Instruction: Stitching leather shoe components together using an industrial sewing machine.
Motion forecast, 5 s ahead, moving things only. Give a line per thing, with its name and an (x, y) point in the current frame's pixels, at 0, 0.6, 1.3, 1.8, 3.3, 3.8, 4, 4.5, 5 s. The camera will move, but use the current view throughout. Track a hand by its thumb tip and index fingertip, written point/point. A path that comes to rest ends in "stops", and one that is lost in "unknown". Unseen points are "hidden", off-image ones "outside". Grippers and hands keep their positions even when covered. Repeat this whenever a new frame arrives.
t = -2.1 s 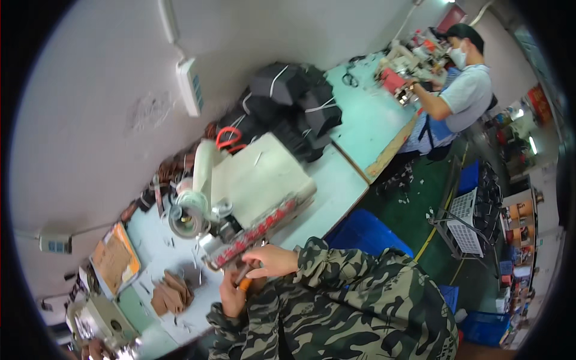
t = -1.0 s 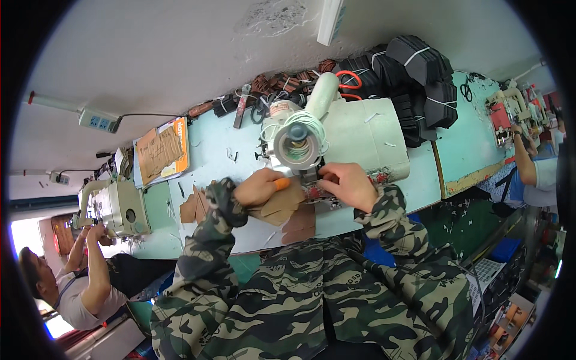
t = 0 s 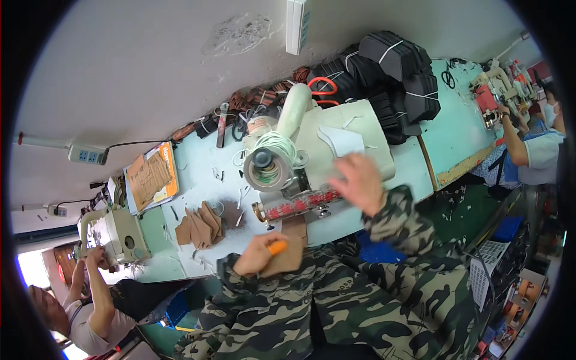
small bunch of tan leather pieces: (284, 256) (267, 219) (259, 218) (275, 211) (259, 220) (286, 207) hidden hidden hidden
stack of reddish-brown leather pieces: (295, 229) (295, 229) (295, 229) (295, 229) (295, 229) (295, 229) (294, 234) (289, 234) (282, 235)
brown leather piece with white back: hidden hidden (295, 206) (346, 141) (346, 141) (346, 141) hidden hidden hidden
left hand: (284, 244)/(287, 243) (269, 199)/(268, 199) (269, 198)/(272, 195) (270, 191)/(270, 184) (265, 200)/(266, 200) (279, 205)/(278, 203) (290, 234)/(287, 227) (297, 243)/(298, 235) (273, 226)/(275, 221)
right hand: (333, 178)/(336, 164) (303, 200)/(306, 193) (309, 202)/(309, 194) (323, 189)/(322, 171) (314, 193)/(306, 182) (311, 197)/(304, 188) (341, 160)/(339, 143) (238, 172)/(238, 135) (296, 221)/(294, 206)

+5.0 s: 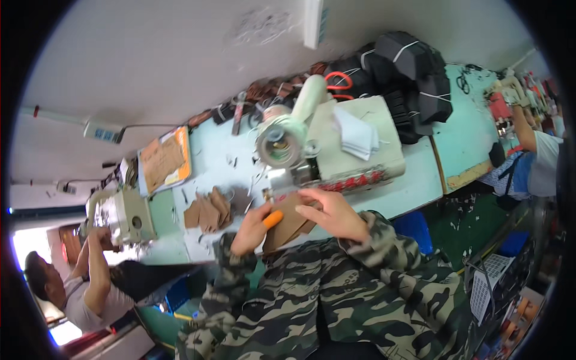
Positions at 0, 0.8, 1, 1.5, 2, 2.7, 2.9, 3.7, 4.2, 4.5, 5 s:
stack of reddish-brown leather pieces: (287, 222) (274, 212) (273, 205) (268, 211) (287, 222) (266, 210) (271, 210) (271, 205) (266, 209) (299, 256) (298, 223)
left hand: (279, 215)/(281, 210) (275, 193)/(276, 194) (277, 185)/(278, 181) (273, 196)/(274, 196) (284, 209)/(287, 210) (275, 196)/(279, 190) (277, 191)/(275, 190) (275, 185)/(269, 190) (278, 183)/(271, 188) (309, 238)/(307, 234) (296, 214)/(294, 207)
right hand: (302, 209)/(301, 195) (317, 190)/(319, 173) (338, 196)/(334, 188) (336, 190)/(332, 180) (308, 211)/(311, 197) (317, 191)/(317, 178) (333, 192)/(333, 181) (339, 192)/(335, 183) (322, 194)/(317, 184) (355, 152)/(350, 136) (303, 218)/(299, 205)

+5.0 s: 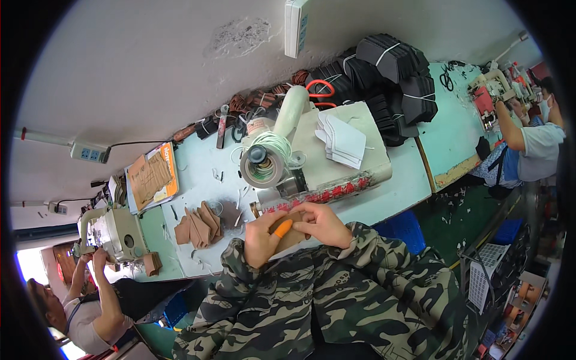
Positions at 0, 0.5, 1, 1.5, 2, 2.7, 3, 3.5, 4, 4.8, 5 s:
stack of reddish-brown leather pieces: (290, 232) (277, 230) (265, 218) (287, 204) hidden hidden hidden hidden hidden hidden hidden
thin stack of brown leather pieces: (288, 231) (288, 231) (288, 231) (288, 231) (295, 239) (274, 227) (265, 218) (261, 218) (286, 260) (265, 220) (259, 221)
left hand: (287, 224)/(285, 217) (272, 208)/(274, 216) (267, 202)/(268, 195) (270, 192)/(268, 189) (298, 248)/(297, 231) (272, 211)/(277, 207) (264, 197)/(264, 197) (264, 202)/(265, 200) (290, 240)/(290, 243) (274, 192)/(274, 186) (267, 206)/(270, 203)
right hand: (295, 228)/(290, 214) (293, 216)/(294, 209) (307, 198)/(306, 183) (304, 195)/(306, 187) (360, 140)/(365, 126) (287, 220)/(284, 214) (297, 204)/(302, 195) (318, 200)/(317, 188) (348, 158)/(352, 147) (314, 205)/(310, 196) (309, 194)/(307, 185)

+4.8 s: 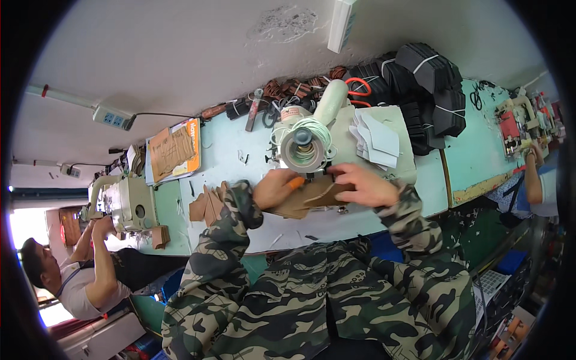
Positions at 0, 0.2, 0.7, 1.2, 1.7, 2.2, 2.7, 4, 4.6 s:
thin stack of brown leather pieces: (289, 206) (282, 207) (278, 208) (290, 199) (276, 208) hidden hidden hidden hidden
stack of white-backed leather pieces: (375, 140) (375, 140) (375, 140) (375, 140) (375, 140) (375, 140) (370, 134) (369, 150) (377, 152)
left hand: (300, 180)/(300, 175) (291, 193)/(294, 191) (293, 191)/(291, 190) (294, 177)/(290, 181) (289, 190)/(288, 190) (302, 173)/(300, 168) (348, 212)/(347, 195) (367, 165)/(355, 123) (368, 171)/(358, 129)
right hand: (338, 199)/(336, 189) (334, 188)/(333, 179) (328, 200)/(326, 186) (354, 204)/(350, 193) (334, 195)/(333, 183) (341, 200)/(333, 184) (369, 165)/(374, 130) (380, 165)/(377, 138) (381, 169)/(389, 125)

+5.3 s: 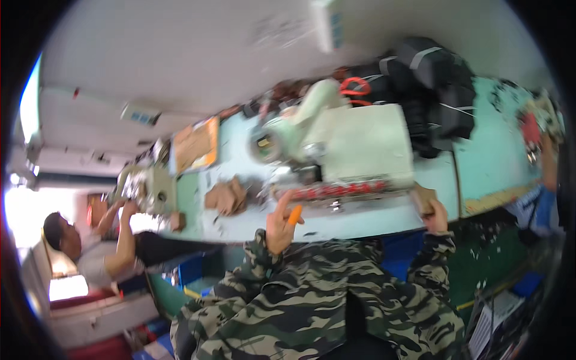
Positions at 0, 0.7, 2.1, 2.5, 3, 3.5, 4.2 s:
fanned stack of brown leather pieces: (226, 197) (228, 202) (232, 237) (297, 260) (353, 151) (353, 146) (360, 146)
left hand: (300, 211)/(292, 191) (222, 209)/(212, 207) (231, 236)/(232, 226) (299, 260)/(305, 236) (317, 135)/(325, 125) (332, 128)/(331, 120) (347, 128)/(341, 119)
right hand: (429, 207)/(430, 198) (236, 208)/(253, 191) (251, 247)/(260, 225) (311, 269)/(301, 243) (359, 172)/(363, 138) (353, 168)/(358, 137) (354, 173)/(371, 133)

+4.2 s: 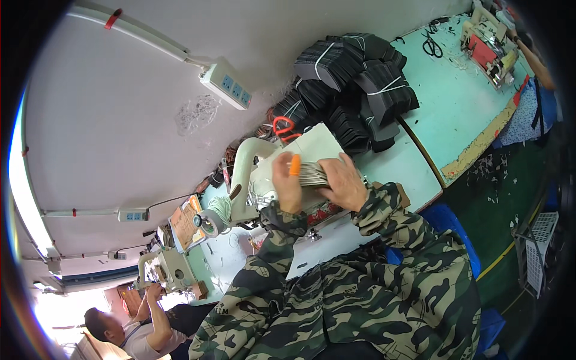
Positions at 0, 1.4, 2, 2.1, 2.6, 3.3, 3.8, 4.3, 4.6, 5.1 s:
fanned stack of brown leather pieces: (311, 175) (305, 258) (281, 252) (278, 255) (272, 253) (264, 260) (263, 264) (261, 251) (268, 250) (278, 253)
angular brown leather piece with white back: hidden hidden hidden hidden hidden (289, 238) (283, 243) (289, 226) (302, 225) (310, 163)
left hand: (296, 161)/(290, 153) (300, 261)/(296, 252) (270, 238)/(273, 232) (269, 239)/(271, 234) (271, 228)/(274, 232) (264, 237)/(267, 235) (266, 240)/(268, 243) (261, 227)/(266, 225) (266, 231)/(268, 221) (270, 234)/(269, 232)
right hand: (320, 198)/(319, 157) (314, 264)/(317, 249) (289, 247)/(289, 238) (285, 247)/(285, 239) (289, 233)/(287, 218) (288, 235)/(291, 229) (276, 236)/(280, 228) (292, 226)/(290, 213) (297, 229)/(299, 222) (303, 204)/(299, 185)

